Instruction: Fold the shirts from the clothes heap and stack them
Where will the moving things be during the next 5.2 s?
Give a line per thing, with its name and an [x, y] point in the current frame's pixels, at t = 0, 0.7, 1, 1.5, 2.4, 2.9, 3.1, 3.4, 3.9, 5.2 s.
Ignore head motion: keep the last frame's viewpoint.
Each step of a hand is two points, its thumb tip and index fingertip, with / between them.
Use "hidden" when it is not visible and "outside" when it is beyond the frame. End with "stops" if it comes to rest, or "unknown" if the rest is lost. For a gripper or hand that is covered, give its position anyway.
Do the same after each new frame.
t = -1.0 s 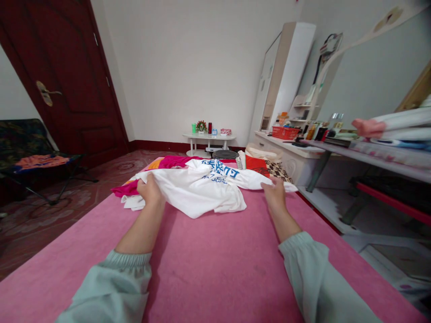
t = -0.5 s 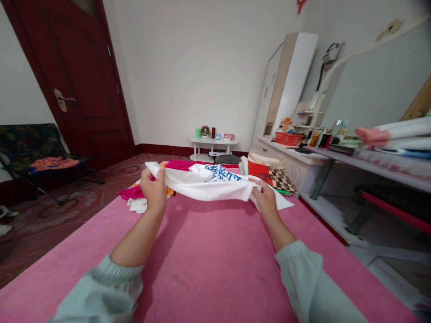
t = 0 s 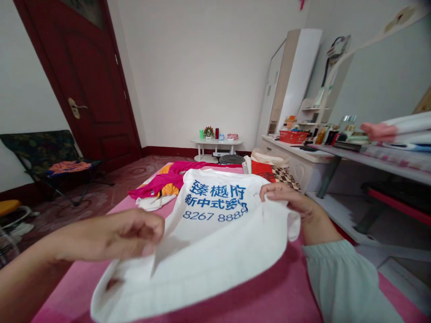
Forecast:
white T-shirt with blue lettering: [209, 229] [219, 232] [217, 228] [213, 224] [206, 224] [205, 225] [204, 223] [204, 230] [190, 219] [202, 220]
left hand: [150, 248]/[148, 250] [211, 210]/[211, 201] [211, 210]/[211, 200] [210, 210]/[211, 199] [189, 177]/[190, 178] [165, 153]/[163, 158] [147, 202]/[150, 198] [153, 191]/[156, 190] [166, 203]/[170, 193] [218, 201]/[215, 192]
right hand: [262, 195]/[260, 195] [258, 201]/[263, 193] [243, 208]/[233, 204] unknown

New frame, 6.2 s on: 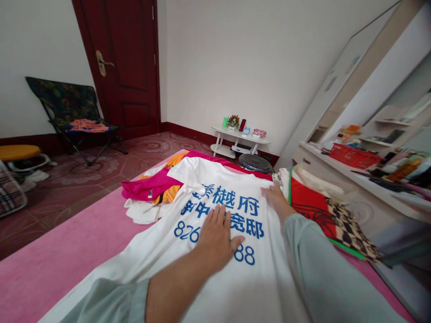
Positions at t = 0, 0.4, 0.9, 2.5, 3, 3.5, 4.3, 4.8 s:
left hand: [244, 236]/[231, 211] [243, 237]/[232, 213] [242, 238]/[233, 216] [170, 136]/[169, 136] [196, 153]/[197, 143] [212, 175]/[211, 167] [235, 207]/[232, 193] [214, 238]/[214, 215]

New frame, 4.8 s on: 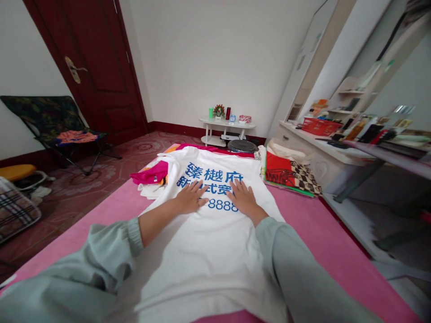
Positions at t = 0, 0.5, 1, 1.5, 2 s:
white T-shirt with blue lettering: [205, 215] [206, 226] [205, 226] [204, 223] [203, 230]
left hand: [208, 200]/[207, 187] [196, 222]/[199, 204] [220, 283]/[215, 270] [215, 319]/[211, 294] outside
right hand: [227, 192]/[231, 182] [297, 301]/[281, 267] [305, 253]/[302, 261] [290, 264]/[282, 239] [330, 301]/[329, 304]

